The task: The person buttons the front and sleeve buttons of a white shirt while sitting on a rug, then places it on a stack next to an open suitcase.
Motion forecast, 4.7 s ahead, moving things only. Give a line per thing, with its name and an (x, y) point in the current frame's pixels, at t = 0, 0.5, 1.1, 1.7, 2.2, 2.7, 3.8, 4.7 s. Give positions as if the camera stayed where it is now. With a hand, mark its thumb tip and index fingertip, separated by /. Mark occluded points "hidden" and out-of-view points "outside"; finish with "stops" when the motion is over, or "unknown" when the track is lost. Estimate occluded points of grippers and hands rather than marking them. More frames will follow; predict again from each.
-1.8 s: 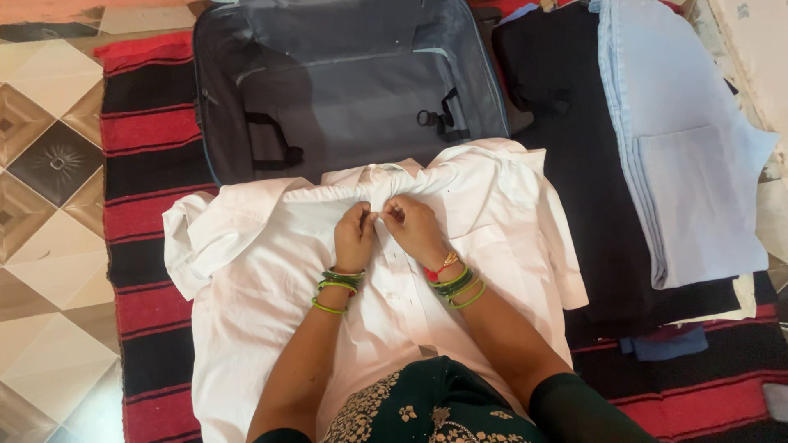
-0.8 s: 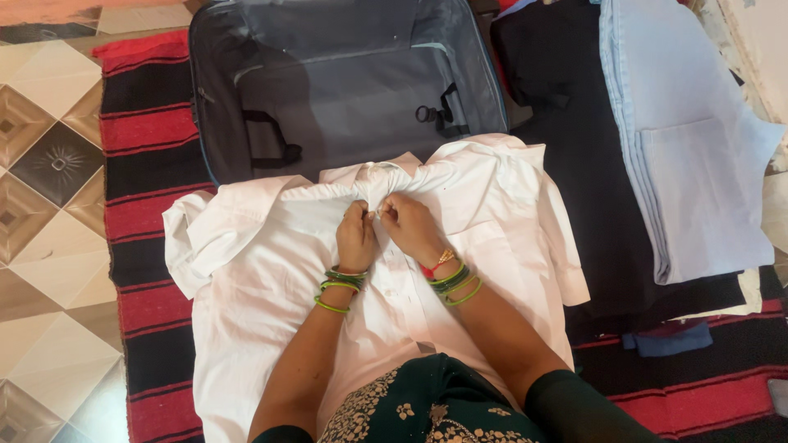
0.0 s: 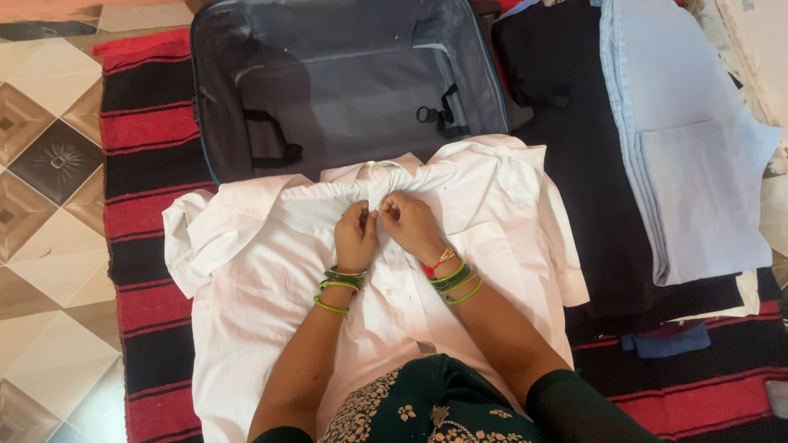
left hand: (373, 212)/(369, 206) (372, 212)/(369, 205) (374, 216)/(369, 211) (382, 222)/(377, 224) (382, 225)/(380, 224) (379, 225)/(371, 229) stops

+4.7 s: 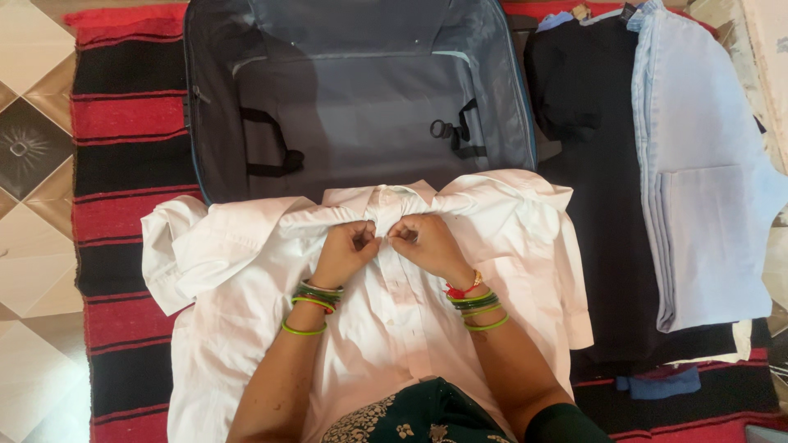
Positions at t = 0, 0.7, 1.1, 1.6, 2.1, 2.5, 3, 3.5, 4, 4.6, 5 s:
left hand: (378, 243)/(374, 244) (381, 241)/(371, 247) (379, 245)/(367, 249) (375, 246)/(371, 248) (379, 244)/(376, 244) (381, 246)/(377, 244) (383, 243)/(375, 239) (390, 271)/(376, 269) (390, 266)/(377, 267) (396, 264)/(378, 264) (396, 264)/(384, 260)
right hand: (392, 240)/(392, 240) (393, 244)/(391, 242) (394, 242)/(393, 243) (394, 243)/(391, 242) (393, 246)/(391, 243) (392, 244)/(390, 243) (394, 239)/(385, 225) (412, 214)/(394, 177) (401, 210)/(395, 197) (398, 203)/(393, 199) (394, 208)/(401, 196)

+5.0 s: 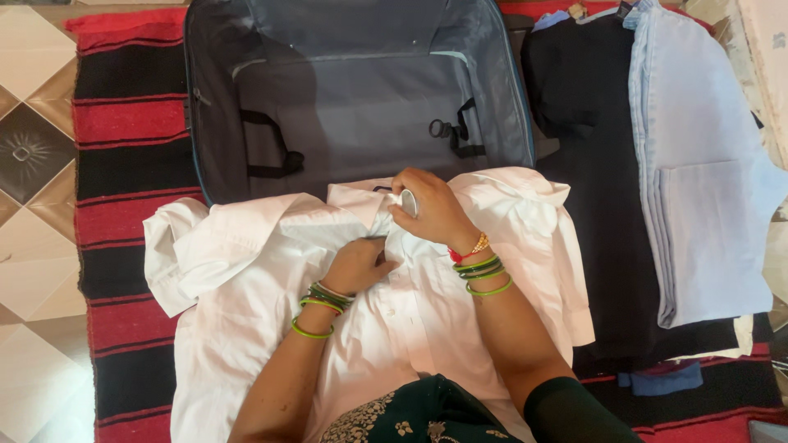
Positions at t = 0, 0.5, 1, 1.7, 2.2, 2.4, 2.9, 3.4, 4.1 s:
right hand: (394, 208)/(401, 196) (400, 206)/(396, 189) (400, 202)/(403, 191) (402, 194)/(404, 184) (400, 194)/(403, 188) (400, 194)/(402, 186) (405, 199)/(403, 192) stops

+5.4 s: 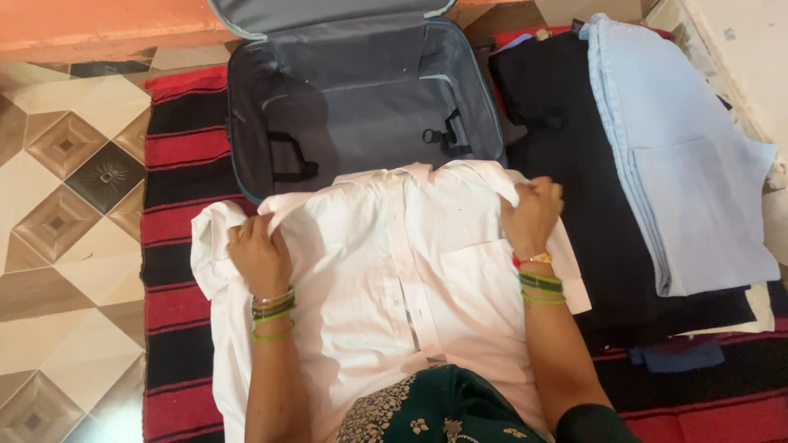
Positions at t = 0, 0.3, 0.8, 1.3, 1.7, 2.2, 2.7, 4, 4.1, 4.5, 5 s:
white button-up shirt: (400, 302) (404, 304) (389, 153) (385, 203) (386, 205) (383, 204) (383, 203) (377, 211) stops
left hand: (270, 229)/(268, 214) (224, 285)/(226, 269) (140, 55)/(43, 5) (310, 312)/(302, 267) (256, 345)/(216, 322) (214, 367)/(198, 344) (391, 308)/(394, 280) (379, 257)/(376, 247) (379, 256)/(374, 249) stops
right hand: (503, 200)/(514, 190) (544, 228)/(545, 210) (575, 23)/outside (503, 265)/(513, 231) (532, 295)/(537, 285) (544, 312)/(553, 279) (409, 350)/(405, 324) (402, 251)/(400, 242) (401, 251)/(401, 244) (386, 249)/(386, 242) (387, 251)/(383, 243)

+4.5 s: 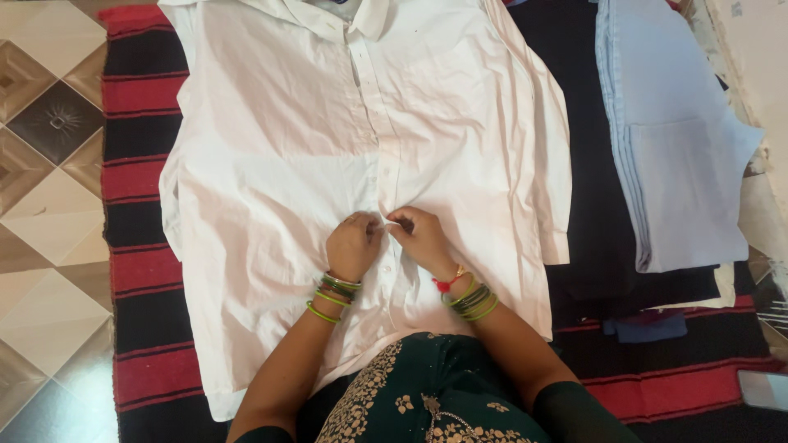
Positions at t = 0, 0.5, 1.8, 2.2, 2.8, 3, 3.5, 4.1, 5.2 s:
white button-up shirt: (377, 188) (378, 187) (379, 189) (378, 190) (375, 192) (375, 191) (375, 192) (378, 190) (388, 202)
left hand: (380, 228)/(375, 225) (377, 228)/(374, 225) (378, 230)/(373, 226) (374, 232)/(369, 231) (375, 233)/(370, 219) (375, 232)/(366, 217) (375, 233)/(365, 220) (383, 237)/(379, 207) (403, 281)/(405, 257)
right hand: (390, 225)/(390, 217) (391, 227)/(387, 219) (382, 234)/(386, 224) (380, 236)/(386, 229) (380, 239)/(384, 234) (382, 237)/(384, 230) (386, 230)/(386, 223) (391, 285)/(391, 272) (400, 233)/(392, 213)

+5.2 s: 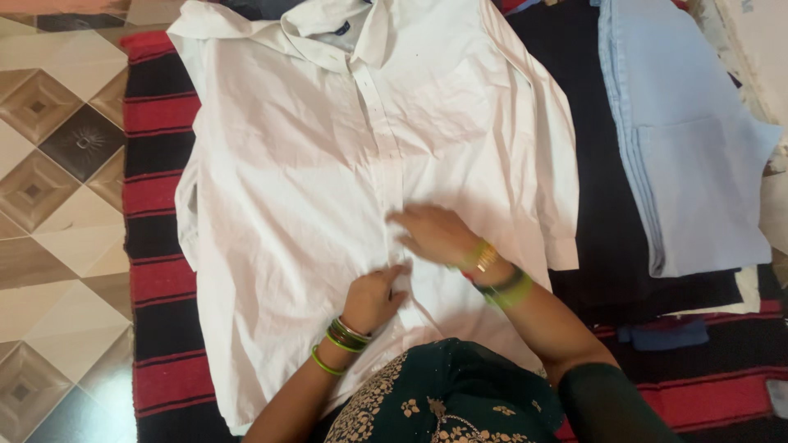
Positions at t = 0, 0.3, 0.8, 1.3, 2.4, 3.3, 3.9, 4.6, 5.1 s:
left hand: (403, 293)/(405, 269) (402, 300)/(405, 278) (379, 209)/(376, 198) (379, 215)/(376, 211) (377, 221)/(378, 219) (377, 217)/(377, 214) stops
right hand: (398, 245)/(391, 226) (381, 215)/(387, 206) (403, 213)/(403, 203) (395, 215)/(396, 209) (390, 218)/(390, 208) (385, 217)/(388, 210) (382, 219)/(384, 211) (387, 219)/(383, 204) (392, 218)/(388, 210)

